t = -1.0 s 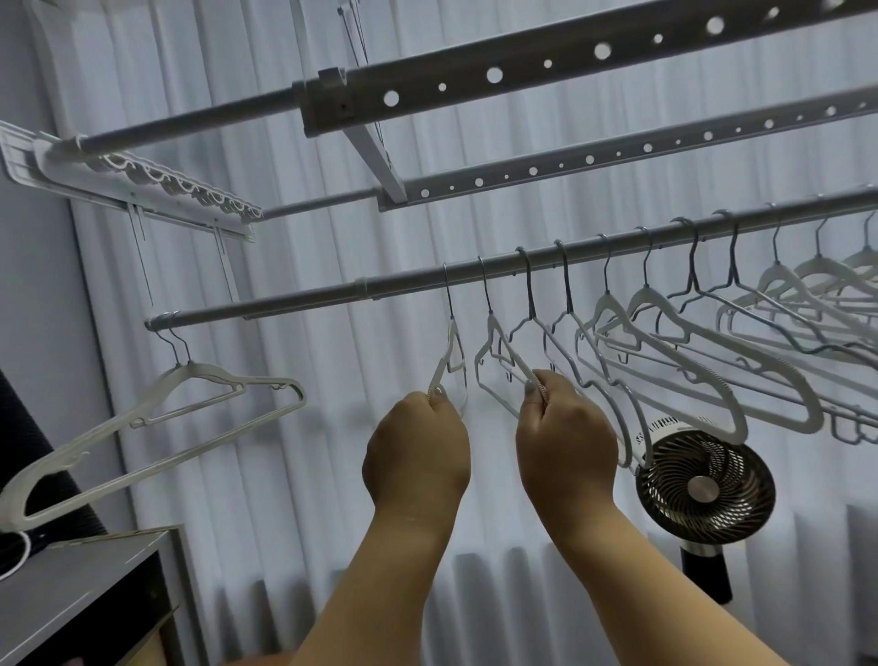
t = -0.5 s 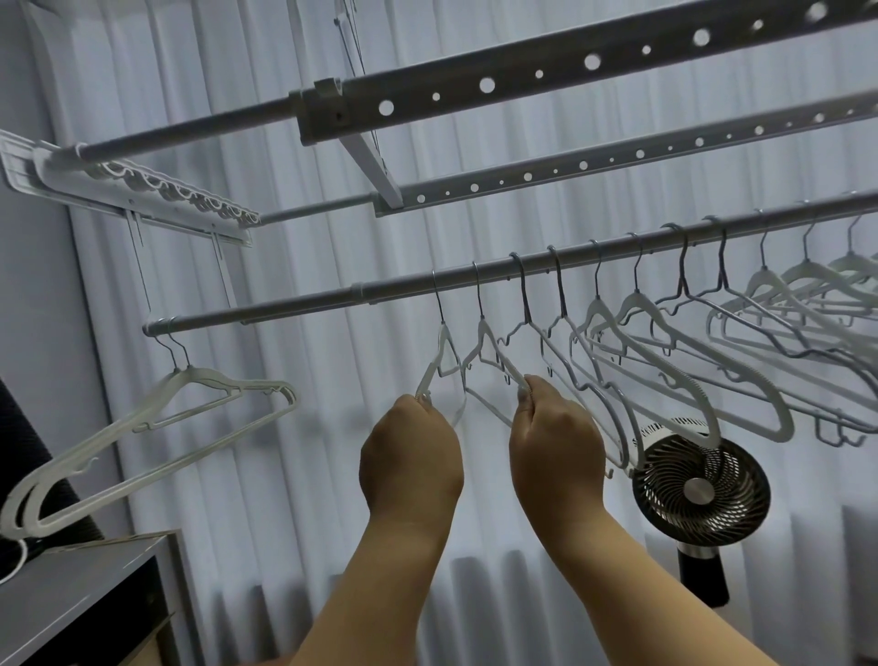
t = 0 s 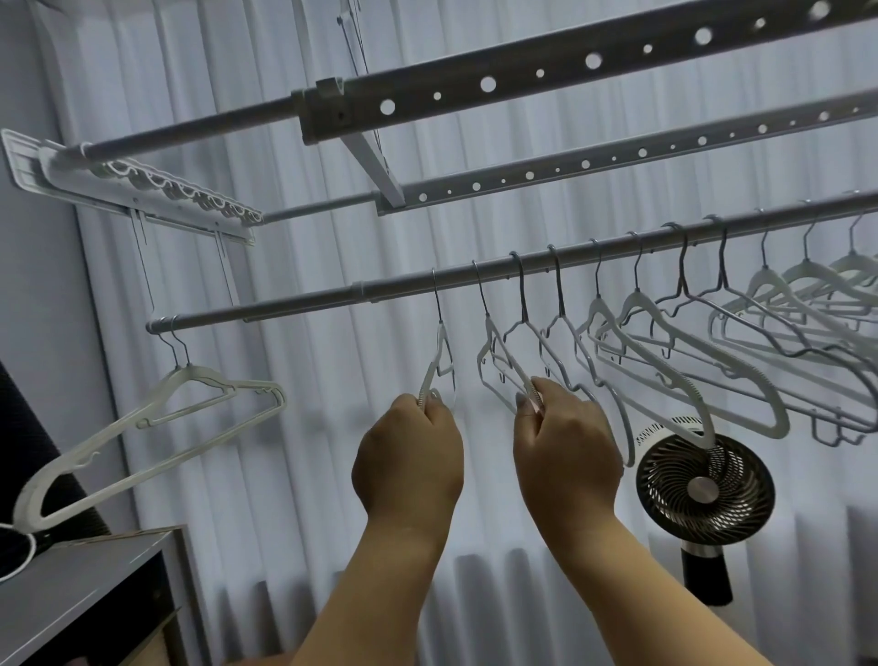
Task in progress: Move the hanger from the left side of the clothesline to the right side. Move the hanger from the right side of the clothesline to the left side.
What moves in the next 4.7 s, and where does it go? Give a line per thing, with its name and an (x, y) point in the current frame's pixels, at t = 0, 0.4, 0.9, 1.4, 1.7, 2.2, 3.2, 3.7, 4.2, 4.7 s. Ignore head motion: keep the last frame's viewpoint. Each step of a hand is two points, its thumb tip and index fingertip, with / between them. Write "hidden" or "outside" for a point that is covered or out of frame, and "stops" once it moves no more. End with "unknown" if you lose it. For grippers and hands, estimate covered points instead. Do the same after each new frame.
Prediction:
white plastic hanger: (440, 368) (456, 389) stops
white plastic hanger: (503, 368) (486, 391) stops
cream plastic hanger: (158, 433) (158, 433) (158, 433) (158, 433) (158, 433) (160, 423) (252, 387) (289, 385) (320, 373) (354, 376)
cream plastic hanger: (173, 437) (173, 437) (173, 437) (159, 437) (159, 432) (183, 419) (297, 389) (330, 387) (368, 380) (399, 377)
left hand: (422, 385)/(428, 421) (381, 379)/(378, 397) (97, 430)/(120, 441) (88, 469)/(114, 471) (130, 465)/(154, 471) (165, 441)/(194, 455) (224, 399)/(250, 425) (259, 399)/(282, 426) (289, 385)/(310, 413) (321, 386)/(341, 412)
right hand: (525, 401)/(532, 389) (465, 399)/(482, 379) (210, 448)/(209, 464) (126, 460)/(137, 463) (146, 461)/(165, 464) (191, 433)/(197, 459) (324, 386)/(330, 408) (362, 395)/(364, 420) (400, 399)/(402, 420) (424, 403)/(425, 418)

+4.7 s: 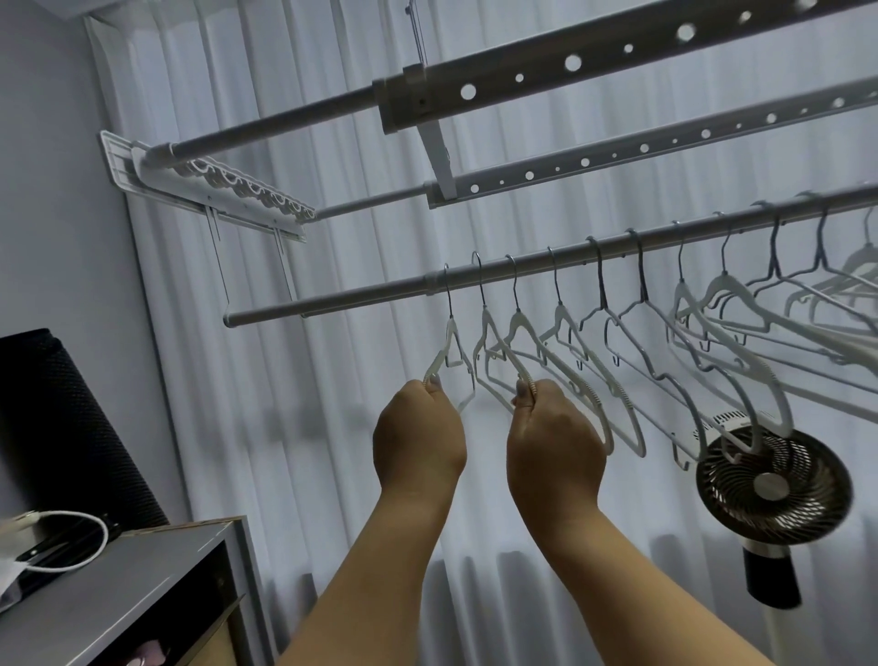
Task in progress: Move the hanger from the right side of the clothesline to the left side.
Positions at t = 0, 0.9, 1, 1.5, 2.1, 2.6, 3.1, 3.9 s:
cream plastic hanger: (451, 361) (442, 368) (441, 369) (438, 369) (432, 370) (432, 370) (442, 372) (447, 371)
cream plastic hanger: (498, 361) (498, 367) (497, 368) (494, 368) (492, 369) (493, 369) (496, 372) (499, 381)
left hand: (424, 370)/(438, 398) (414, 378)/(425, 406) (413, 380)/(424, 406) (408, 381)/(417, 400) (403, 378)/(416, 402) (404, 383)/(420, 406) (414, 386)/(424, 426) (435, 400)/(436, 428)
right hand: (527, 387)/(525, 402) (521, 400)/(520, 419) (520, 402)/(520, 420) (515, 403)/(514, 415) (513, 405)/(512, 413) (513, 406)/(513, 415) (520, 408)/(525, 417) (534, 409)/(551, 407)

